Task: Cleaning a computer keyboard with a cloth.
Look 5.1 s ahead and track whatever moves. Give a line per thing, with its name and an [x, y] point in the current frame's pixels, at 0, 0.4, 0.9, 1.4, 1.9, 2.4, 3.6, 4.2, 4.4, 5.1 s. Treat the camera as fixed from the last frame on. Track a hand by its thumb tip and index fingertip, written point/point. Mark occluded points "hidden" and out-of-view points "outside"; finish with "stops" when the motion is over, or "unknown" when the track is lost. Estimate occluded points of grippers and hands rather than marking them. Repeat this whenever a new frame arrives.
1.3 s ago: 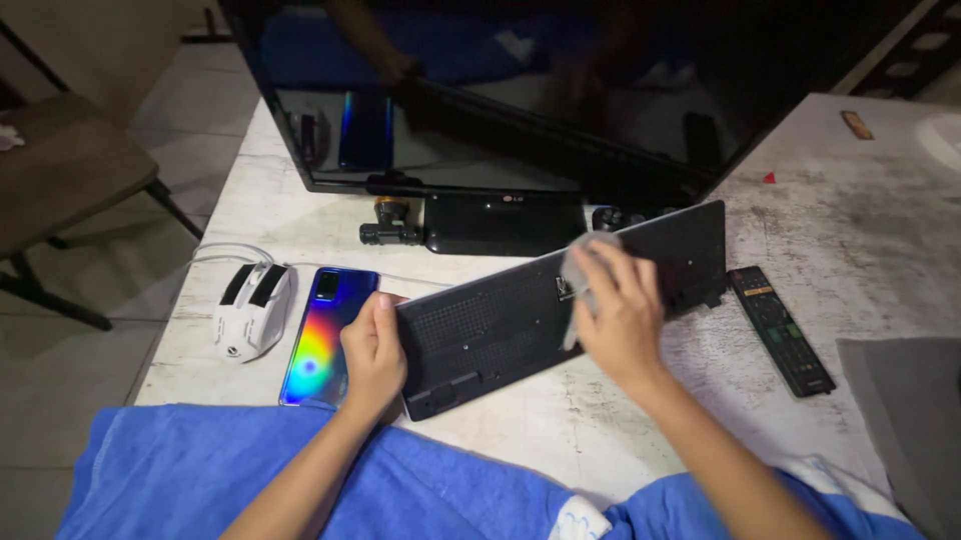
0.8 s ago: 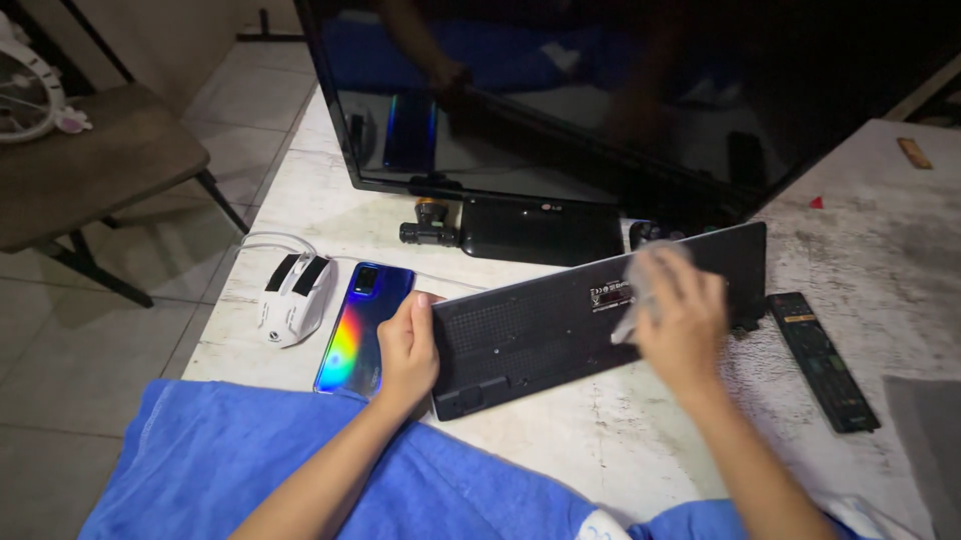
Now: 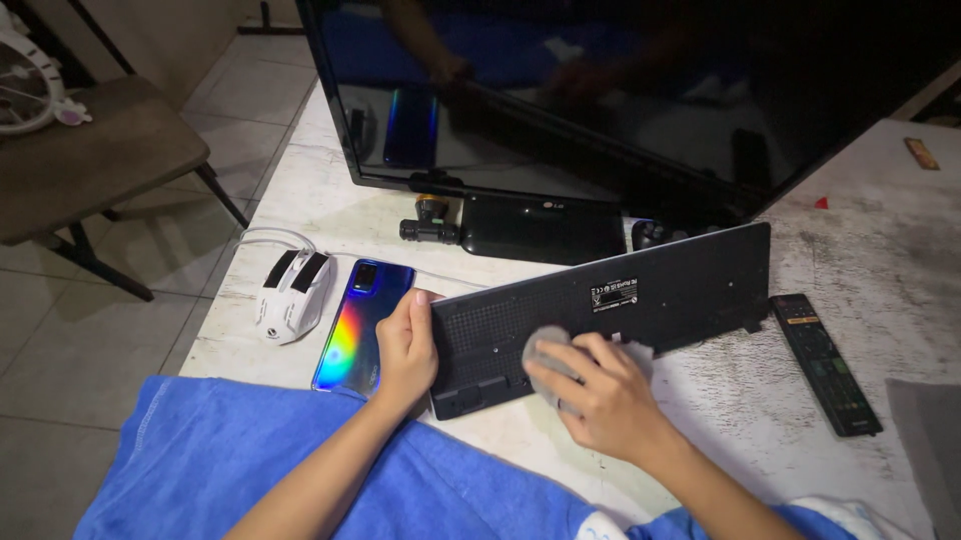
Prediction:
small gray cleaning cloth: [574, 364] [548, 380] [513, 384] [494, 396] [508, 398] [507, 392] [531, 383] [628, 361] [657, 359] [598, 360]
right hand: [567, 402]/[533, 362] [543, 413]/[506, 387] [494, 416]/[465, 393] [477, 432]/[447, 411] [507, 432]/[469, 412] [485, 431]/[463, 409] [515, 435]/[490, 417] [628, 397]/[586, 388] [652, 383]/[615, 371] [592, 396]/[563, 370]

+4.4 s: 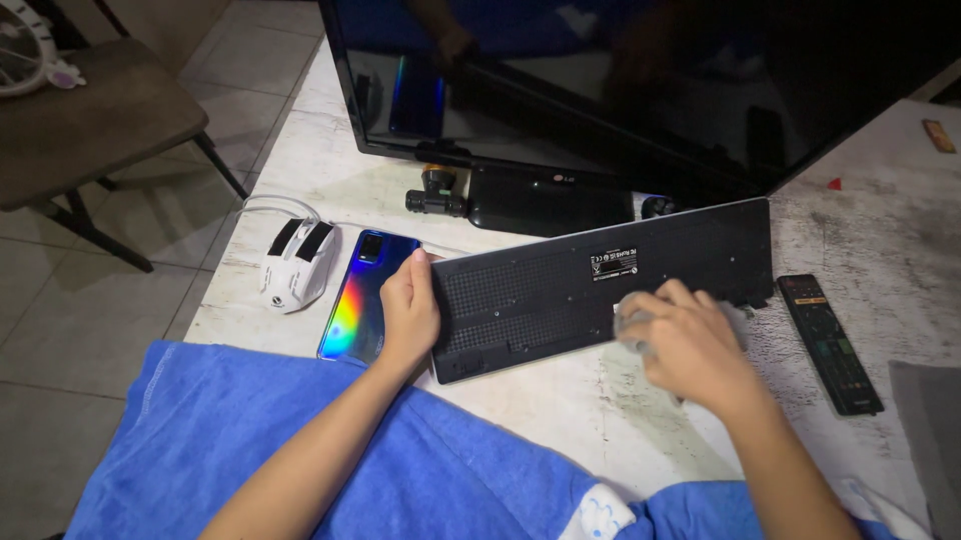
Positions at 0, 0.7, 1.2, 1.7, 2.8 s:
small gray cleaning cloth: [664, 330] [604, 330] [678, 332] [690, 336] [711, 310]
right hand: [657, 353]/[620, 341] [597, 364]/[569, 339] [679, 340]/[651, 320] [691, 341]/[668, 318] [671, 330]/[660, 315]

